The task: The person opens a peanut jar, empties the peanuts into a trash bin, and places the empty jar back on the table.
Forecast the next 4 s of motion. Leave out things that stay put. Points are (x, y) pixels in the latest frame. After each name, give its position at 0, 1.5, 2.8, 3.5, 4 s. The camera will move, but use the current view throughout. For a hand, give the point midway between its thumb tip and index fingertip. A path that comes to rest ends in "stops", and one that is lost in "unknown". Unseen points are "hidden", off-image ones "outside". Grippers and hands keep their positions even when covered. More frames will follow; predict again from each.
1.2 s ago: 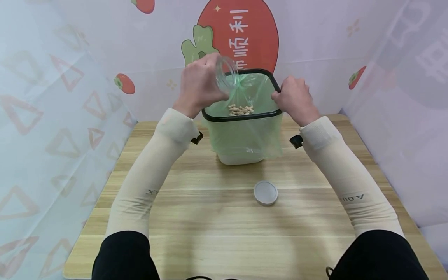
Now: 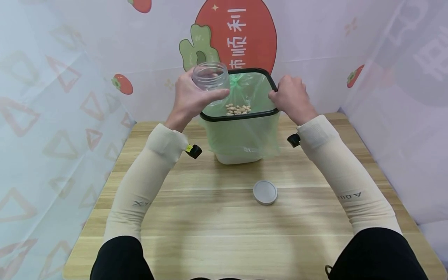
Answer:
clear plastic jar: (211, 81) (211, 106) (215, 137) (216, 150) (219, 156)
left hand: (218, 80) (219, 108) (223, 140) (223, 153) (225, 159)

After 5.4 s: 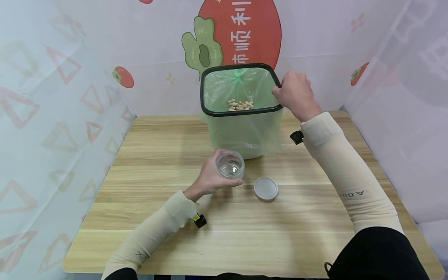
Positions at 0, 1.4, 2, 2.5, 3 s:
clear plastic jar: (230, 166) (237, 176) stops
left hand: (235, 169) (240, 180) stops

